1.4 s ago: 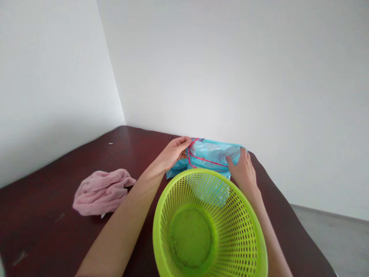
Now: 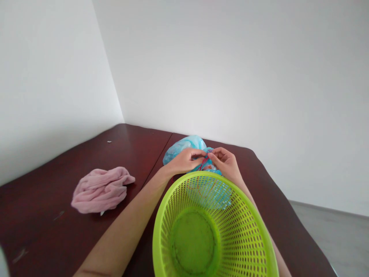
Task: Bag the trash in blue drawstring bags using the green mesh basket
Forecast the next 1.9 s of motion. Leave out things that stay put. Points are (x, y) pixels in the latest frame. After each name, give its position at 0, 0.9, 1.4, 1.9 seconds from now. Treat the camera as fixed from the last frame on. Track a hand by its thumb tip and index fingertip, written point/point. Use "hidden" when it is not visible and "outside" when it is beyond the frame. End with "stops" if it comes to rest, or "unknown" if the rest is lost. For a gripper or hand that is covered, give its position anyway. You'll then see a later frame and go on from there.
left hand: (207, 160)/(209, 162) (205, 160)/(207, 160) (178, 151)/(186, 146) (174, 149)/(178, 142)
right hand: (208, 153)/(210, 155) (213, 160)/(210, 158) (240, 156)/(243, 154) (263, 147)/(270, 150)

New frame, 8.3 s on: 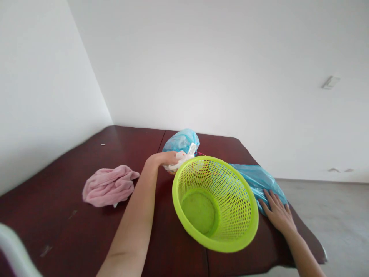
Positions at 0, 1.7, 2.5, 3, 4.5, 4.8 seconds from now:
blue drawstring bag: (258, 183) (264, 189) stops
blue drawstring bag: (182, 142) (182, 142) (184, 143) (191, 146) (195, 149) (195, 151)
crumpled white and orange plastic bag: (181, 160) (148, 158) (154, 156) stops
left hand: (185, 166)/(184, 163) (155, 150)/(148, 135) (176, 159)/(180, 153) (179, 144)/(185, 144) (195, 147)/(192, 146) (194, 139)/(194, 146)

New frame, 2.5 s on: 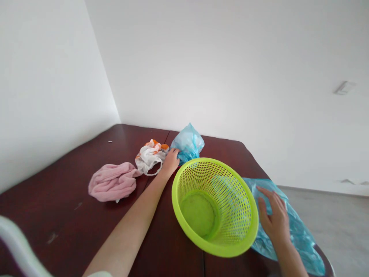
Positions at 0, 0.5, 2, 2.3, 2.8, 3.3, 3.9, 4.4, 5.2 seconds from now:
blue drawstring bag: (187, 144) (194, 148) (197, 150) (197, 152) (199, 153) (197, 151) (192, 151) (191, 152) (197, 150)
left hand: (178, 160)/(183, 153) (183, 145)/(188, 146) (198, 148)/(195, 148) (197, 141)/(196, 148) (197, 153)/(201, 144) (187, 139)/(189, 142) (177, 123)/(174, 139) (160, 113)/(163, 135) (171, 126)/(183, 142)
right hand: (259, 200)/(256, 190) (206, 163)/(207, 153) (209, 139)/(210, 145) (203, 146)/(207, 142) (206, 142)/(209, 148) (216, 136)/(218, 142) (211, 139)/(209, 136) (203, 148)/(200, 152) unknown

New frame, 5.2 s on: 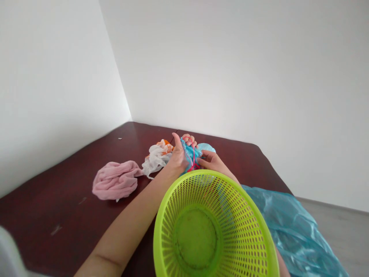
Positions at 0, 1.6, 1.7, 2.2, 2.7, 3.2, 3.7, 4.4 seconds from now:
blue drawstring bag: (196, 156) (211, 156) (210, 157) (205, 155) (212, 152) (209, 151) (205, 151) (204, 150)
left hand: (170, 126)/(184, 144) (203, 153)/(193, 134) (203, 152)/(195, 135) (184, 151)/(197, 134) (167, 142)/(181, 135) (167, 139)/(169, 138) (164, 141)/(168, 131) (177, 142)/(176, 119)

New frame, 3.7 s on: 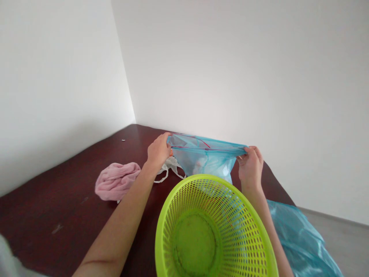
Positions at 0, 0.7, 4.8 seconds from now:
blue drawstring bag: (208, 156) (207, 155) (220, 136)
crumpled white and orange plastic bag: (210, 167) (210, 164) (177, 138)
left hand: (167, 144)/(172, 135) (180, 146)/(180, 123) (167, 132)/(167, 138)
right hand: (243, 147)/(248, 153) (235, 150)/(230, 150) (264, 111)/(264, 112)

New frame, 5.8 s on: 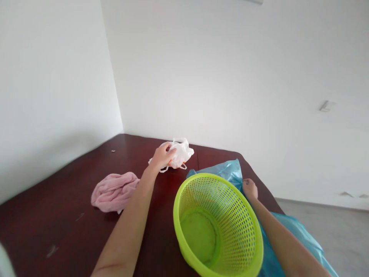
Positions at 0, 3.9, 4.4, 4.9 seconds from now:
blue drawstring bag: (297, 240) hidden outside outside
blue drawstring bag: (222, 173) hidden hidden (253, 204)
crumpled white and orange plastic bag: (179, 154) (195, 171) stops

